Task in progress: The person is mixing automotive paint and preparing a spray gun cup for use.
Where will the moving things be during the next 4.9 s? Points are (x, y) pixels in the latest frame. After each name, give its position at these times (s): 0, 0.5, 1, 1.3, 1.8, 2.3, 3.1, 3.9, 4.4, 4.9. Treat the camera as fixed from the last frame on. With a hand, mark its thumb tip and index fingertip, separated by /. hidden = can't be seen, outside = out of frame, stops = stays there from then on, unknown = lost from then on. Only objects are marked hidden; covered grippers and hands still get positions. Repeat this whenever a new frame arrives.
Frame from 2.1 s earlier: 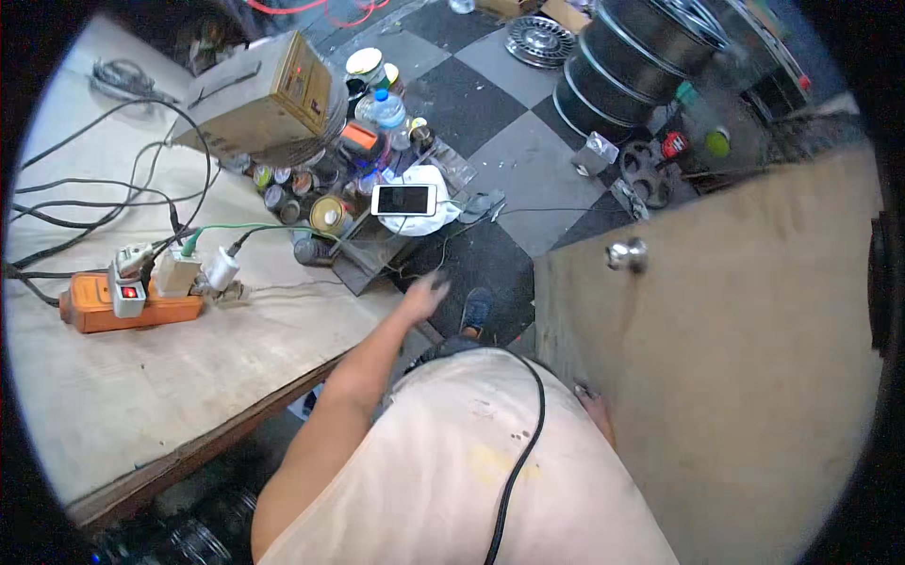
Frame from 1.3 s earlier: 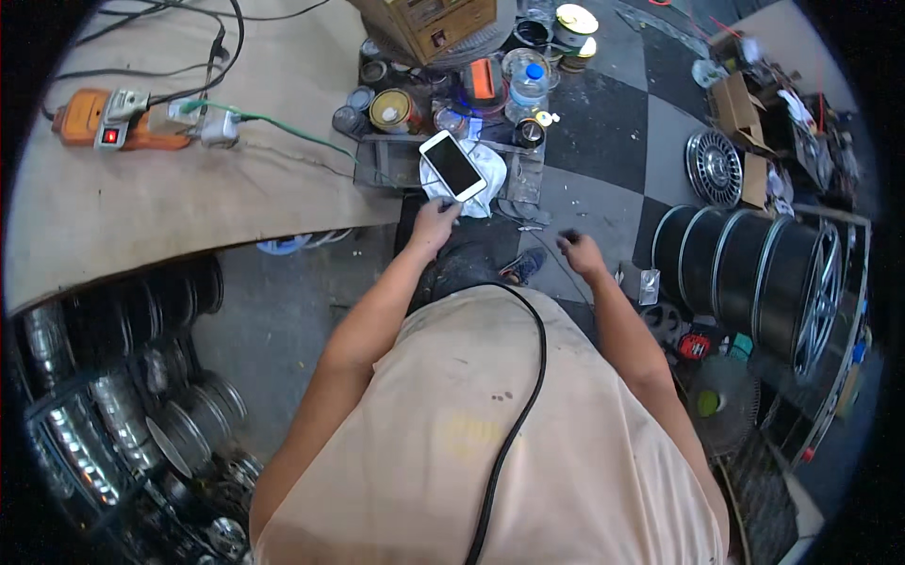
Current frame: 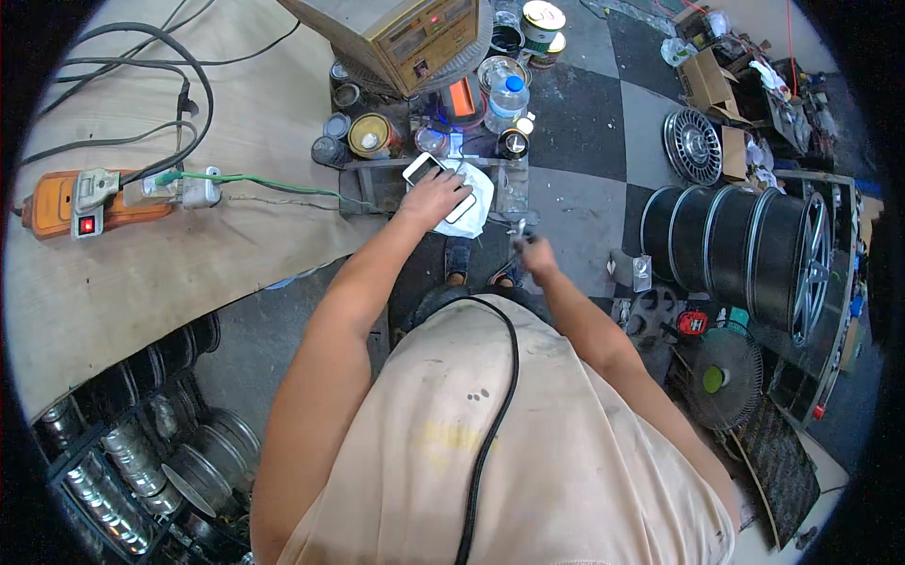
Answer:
left hand: (455, 198)/(467, 187) (492, 285)/(505, 264) (513, 276)/(515, 260) (561, 263)/(561, 249) (602, 231)/(595, 223) (573, 148)/(557, 147) (566, 172)/(548, 173) (587, 105)/(576, 107) (561, 14)/(550, 15) (609, 89)/(597, 92)
right hand: (520, 243)/(519, 245) (564, 251)/(571, 239) (582, 313)/(583, 311) (596, 299)/(592, 301) (602, 296)/(597, 300) (690, 220)/(683, 219) (698, 148)/(691, 149) (681, 84)/(677, 88) (686, 62)/(683, 66) (648, 12)/(648, 16)

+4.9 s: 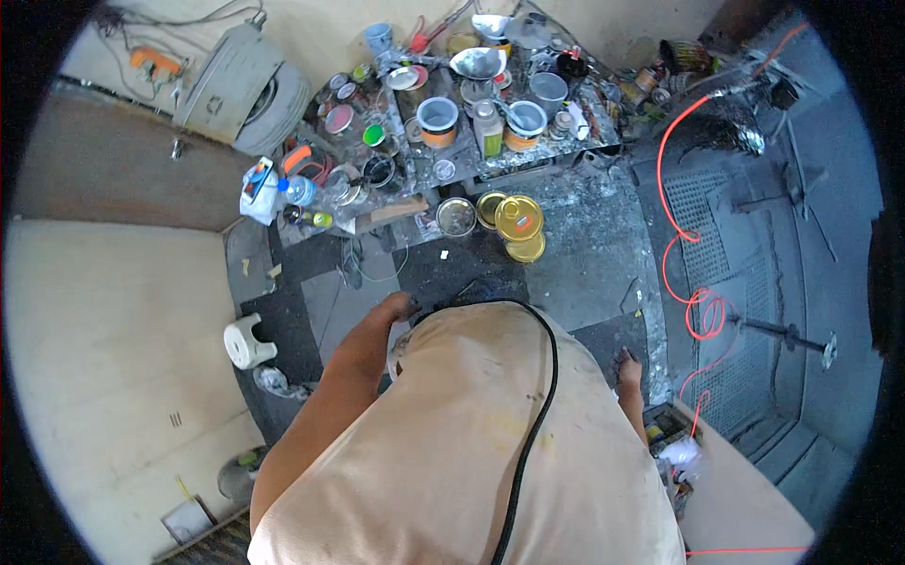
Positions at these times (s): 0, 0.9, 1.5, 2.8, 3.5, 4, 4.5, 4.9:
left hand: (428, 301)/(427, 292) (438, 306)/(437, 299) (442, 277)/(440, 270) (416, 305)/(418, 298) (418, 168)/(419, 160) (373, 93)/(361, 85) (375, 92)/(361, 78) (366, 88)/(342, 75)
right hand: (618, 351)/(614, 353) (593, 347)/(591, 348) (571, 358)/(573, 355) (576, 377)/(567, 373) (573, 325)/(574, 320) (567, 357)/(577, 351) (575, 370)/(583, 363) (564, 317)/(567, 320)

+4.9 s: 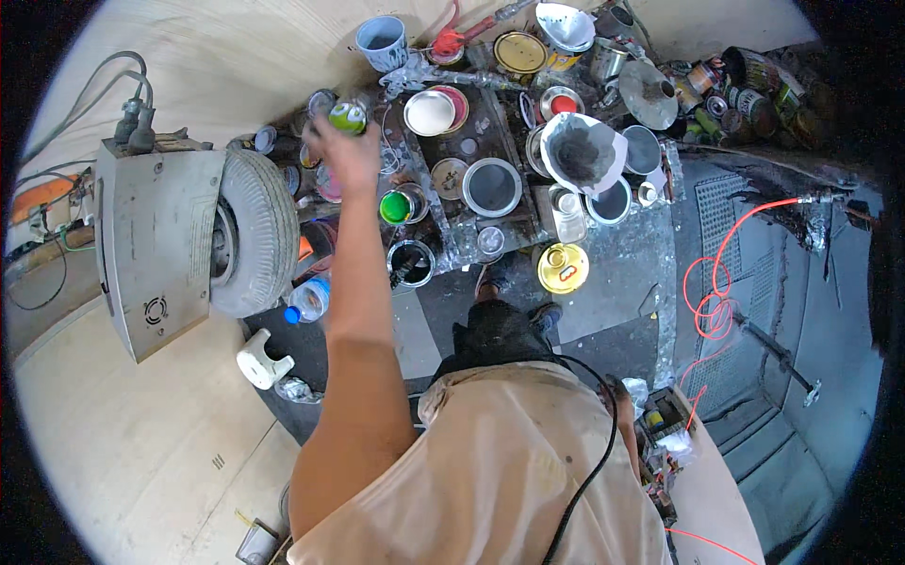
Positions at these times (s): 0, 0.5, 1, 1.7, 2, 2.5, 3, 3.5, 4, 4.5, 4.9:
small metal paint can: (348, 121) (552, 286) (650, 378) (618, 381) (608, 373) (603, 327) (583, 328) (622, 331) (650, 336) stops
green-stained can lid: (348, 116) (538, 298) (610, 399) (618, 410) (605, 385) (600, 344) (583, 337) (628, 347) (649, 340) stops
left hand: (368, 125)/(326, 110) (529, 298)/(528, 258) (608, 384)/(608, 341) (596, 405)/(623, 363) (588, 386)/(612, 333) (593, 352)/(601, 300) (589, 340)/(562, 308) (623, 347)/(597, 327) (637, 338)/(618, 315) stops
right hand: (603, 385)/(604, 380) (587, 342)/(609, 311) (620, 372)/(662, 339) (608, 374)/(627, 349) (594, 365)/(607, 332) (590, 334)/(601, 291) (582, 339)/(570, 292) (613, 334)/(598, 298) (651, 277)/(648, 259) (642, 282)/(637, 267) (644, 284)/(641, 266)

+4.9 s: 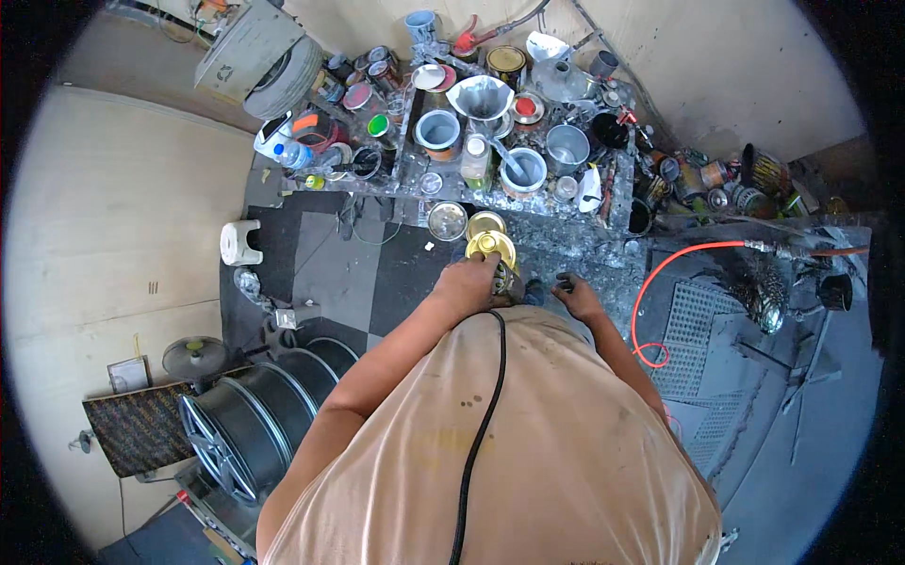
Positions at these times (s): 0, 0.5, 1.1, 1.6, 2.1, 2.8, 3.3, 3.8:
small metal paint can: (505, 282) (506, 281) (512, 286) (509, 283) (503, 275) (418, 247) (421, 182) (425, 110)
green-stained can lid: (501, 280) (504, 280) (508, 284) (505, 281) (497, 271) (415, 245) (420, 180) (423, 107)
left hand: (504, 300)/(490, 261) (504, 302)/(497, 261) (509, 305)/(502, 264) (506, 302)/(500, 261) (497, 294)/(487, 256) (416, 261)/(402, 233) (418, 193)/(412, 162) (418, 116)/(424, 91)
right hand: (553, 292)/(560, 280) (558, 301)/(565, 291) (563, 305)/(570, 296) (561, 305)/(568, 296) (564, 304)/(570, 295) (580, 305)/(589, 300) (556, 288)/(561, 288) (563, 345)/(578, 343)

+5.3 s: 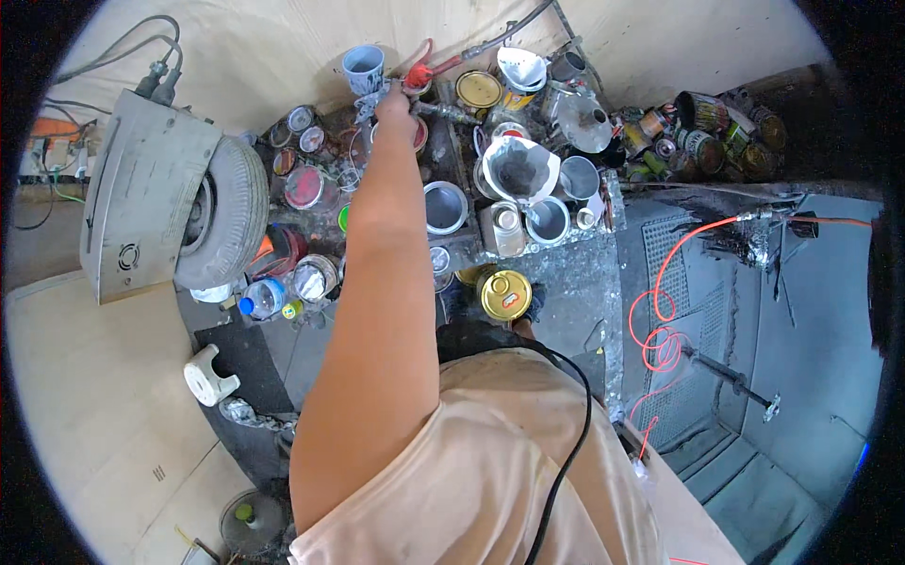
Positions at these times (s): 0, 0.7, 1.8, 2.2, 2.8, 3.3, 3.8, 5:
spray gun with blue cup: (371, 96) (292, 108) (274, 132) (274, 135) (286, 138) (286, 138) (286, 138) hidden
left hand: (414, 87)/(398, 83) (295, 103)/(315, 117) (290, 113)/(304, 130) (294, 130)/(304, 150) (398, 133)/(387, 125) (381, 187)/(372, 168) (445, 247)/(453, 235) (535, 329)/(528, 317)
right hand: (591, 416)/(593, 403) (581, 384)/(579, 373) (577, 383)/(577, 373) (574, 380)/(575, 370) (570, 377)/(571, 369) (553, 382)/(559, 379) (553, 365)/(557, 362) (569, 441)/(563, 441)

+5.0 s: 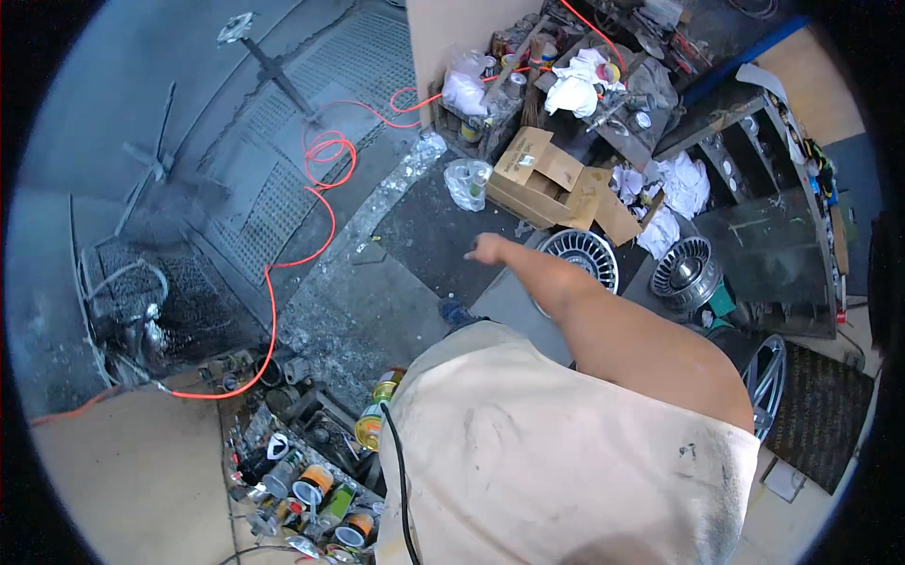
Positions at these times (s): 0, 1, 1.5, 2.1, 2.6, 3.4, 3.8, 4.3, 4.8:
translucent plastic bag: (465, 85) (465, 85) (465, 85) (465, 85) (460, 79) (460, 113) (460, 106) (454, 77) (454, 77)
left hand: (370, 438)/(370, 437) (323, 300)/(330, 292) (313, 256)/(315, 260) (363, 230)/(368, 227) (349, 296)/(345, 302) (365, 334)/(357, 330) (363, 297)/(356, 297) (396, 312)/(390, 318) (412, 380)/(410, 383)
right hand: (466, 258)/(475, 252) (477, 206)/(486, 206) (487, 215)/(495, 217) (497, 152)/(504, 158) (457, 108)/(464, 102) (454, 156)/(460, 154) (459, 144)/(465, 144) (457, 75)/(466, 77) (449, 97)/(452, 95)

